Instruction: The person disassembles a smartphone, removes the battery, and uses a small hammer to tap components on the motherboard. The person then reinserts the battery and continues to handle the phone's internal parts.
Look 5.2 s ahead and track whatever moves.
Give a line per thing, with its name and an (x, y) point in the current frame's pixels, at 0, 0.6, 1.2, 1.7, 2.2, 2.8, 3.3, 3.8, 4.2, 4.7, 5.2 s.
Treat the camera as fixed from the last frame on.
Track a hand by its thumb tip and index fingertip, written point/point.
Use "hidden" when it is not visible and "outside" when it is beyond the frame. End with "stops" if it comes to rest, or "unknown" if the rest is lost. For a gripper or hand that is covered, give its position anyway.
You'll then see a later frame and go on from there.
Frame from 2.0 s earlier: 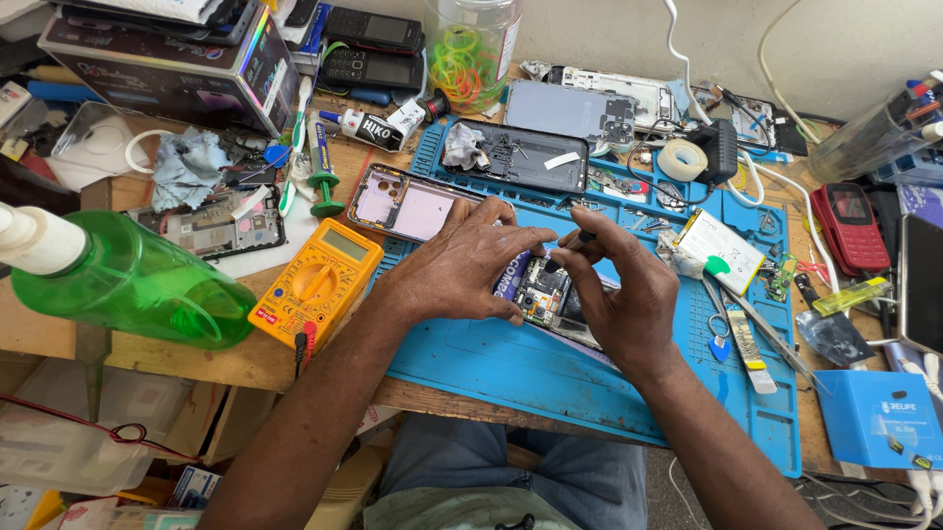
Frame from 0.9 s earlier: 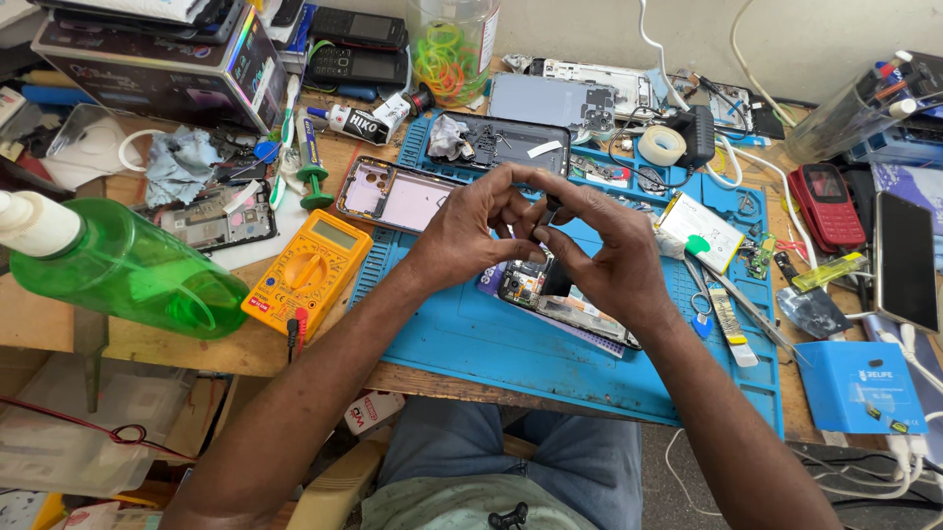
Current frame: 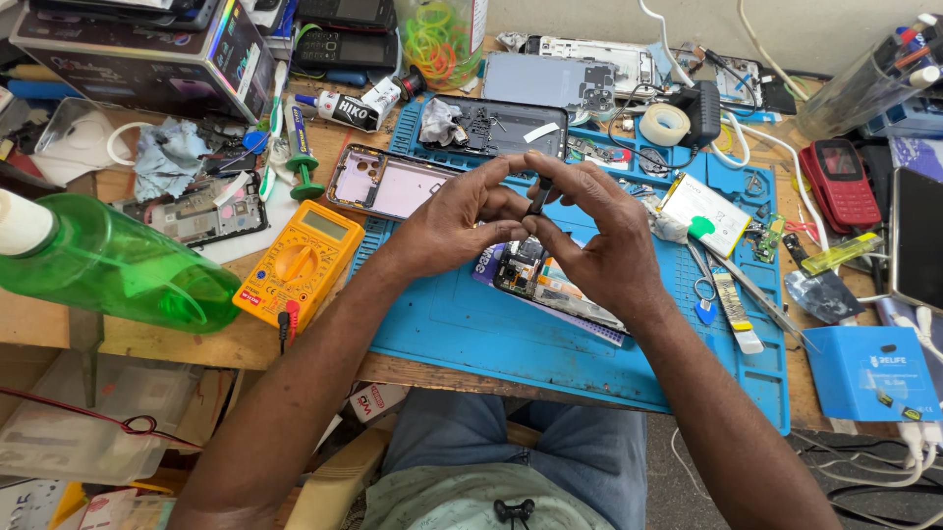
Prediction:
black precision screwdriver: (538, 203) (539, 205) (543, 206) (540, 211) (535, 206) (568, 192) (546, 213) (538, 226) (537, 223) (534, 225) (522, 217)
left hand: (531, 237)/(541, 165) (534, 245)/(544, 173) (533, 245)/(542, 187) (497, 190)/(498, 164) (497, 192)/(498, 181) (506, 238)/(511, 225) (492, 299)/(522, 219) (490, 298)/(525, 220) (507, 278)/(537, 203) (531, 259)/(546, 190) (530, 257)/(514, 223)
right hand: (525, 231)/(531, 154) (531, 228)/(538, 152) (533, 231)/(540, 156) (536, 233)/(536, 155) (530, 233)/(526, 153) (554, 219)/(588, 123) (536, 240)/(548, 157) (522, 250)/(531, 181) (529, 242)/(533, 174) (531, 246)/(530, 179) (594, 233)/(629, 147)

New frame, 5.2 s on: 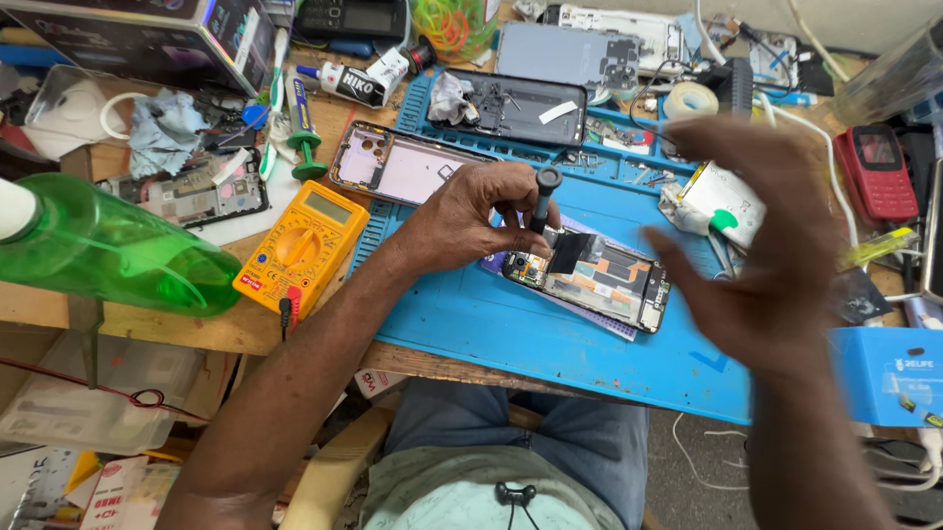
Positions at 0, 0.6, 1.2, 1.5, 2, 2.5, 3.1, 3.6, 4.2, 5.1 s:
black precision screwdriver: (541, 206) (549, 218) (550, 220) (557, 216) (560, 212) (560, 217) (583, 207) (568, 214) (586, 209) (693, 172)
left hand: (548, 250)/(532, 212) (547, 257)/(567, 209) (536, 246)/(565, 178) (505, 270)/(545, 177) (500, 287)/(547, 195) (498, 287)/(546, 195) (506, 289)/(542, 218) (502, 295)/(542, 210) (520, 276)/(527, 253) (511, 253)/(514, 246)
right hand: (624, 232)/(675, 137) (548, 229)/(539, 169) (549, 241)/(538, 163) (547, 242)/(551, 155) (549, 244)/(566, 149) (547, 250)/(575, 145) (565, 236)/(613, 127) (557, 242)/(584, 141) (568, 233)/(627, 125) (660, 193)/(801, 109)

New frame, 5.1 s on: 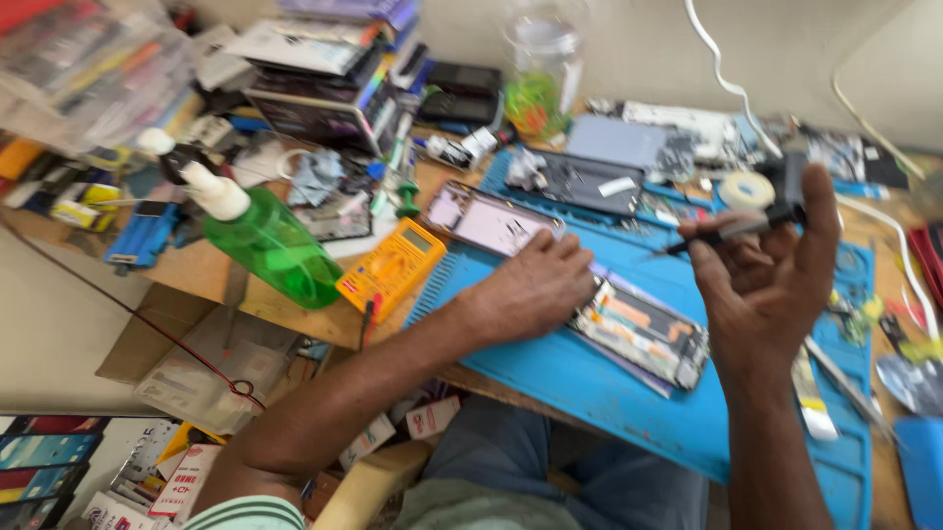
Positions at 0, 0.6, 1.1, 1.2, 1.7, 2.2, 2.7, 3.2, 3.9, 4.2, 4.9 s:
black precision screwdriver: (725, 231) (651, 257) (624, 256) (626, 255) (634, 248) (666, 236) (721, 232) (677, 303) (700, 254) (674, 259) (671, 284)
black motherboard cover with flap: (600, 287) (600, 287) (600, 287) (600, 287) (600, 287) (600, 287) (598, 291) (591, 293) (513, 215) (496, 132) (509, 161)
left hand: (567, 293)/(571, 288) (566, 293)/(569, 284) (554, 287)/(561, 280) (556, 290)/(561, 281) (558, 282)/(550, 277) (501, 222)/(504, 226) (610, 309)/(601, 279) (598, 302)/(578, 294) (525, 203)/(524, 214) (514, 133)/(507, 115) (586, 332)/(606, 258)
right hand: (698, 248)/(814, 182) (632, 276)/(691, 191) (611, 277)/(647, 198) (612, 275)/(651, 195) (621, 266)/(682, 183) (646, 250)/(727, 179) (699, 236)/(809, 186) (671, 301)/(661, 258) (701, 284)/(705, 226) (684, 280)/(673, 248) (799, 320)/(828, 246)

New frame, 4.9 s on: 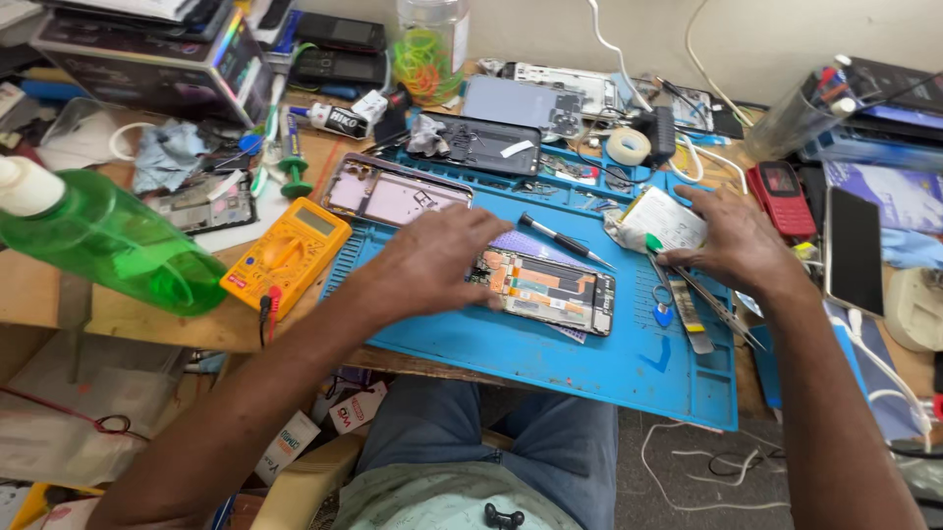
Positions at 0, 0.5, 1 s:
opened smartphone chassis: (542, 290) (543, 290) (551, 272)
white phone battery with green tab: (663, 225) (740, 193) (623, 309)
left hand: (490, 299)/(501, 223) (480, 320)/(504, 245) (509, 285)/(547, 204)
right hand: (664, 261)/(679, 195) (754, 183)/(736, 189) (630, 283)/(618, 289)

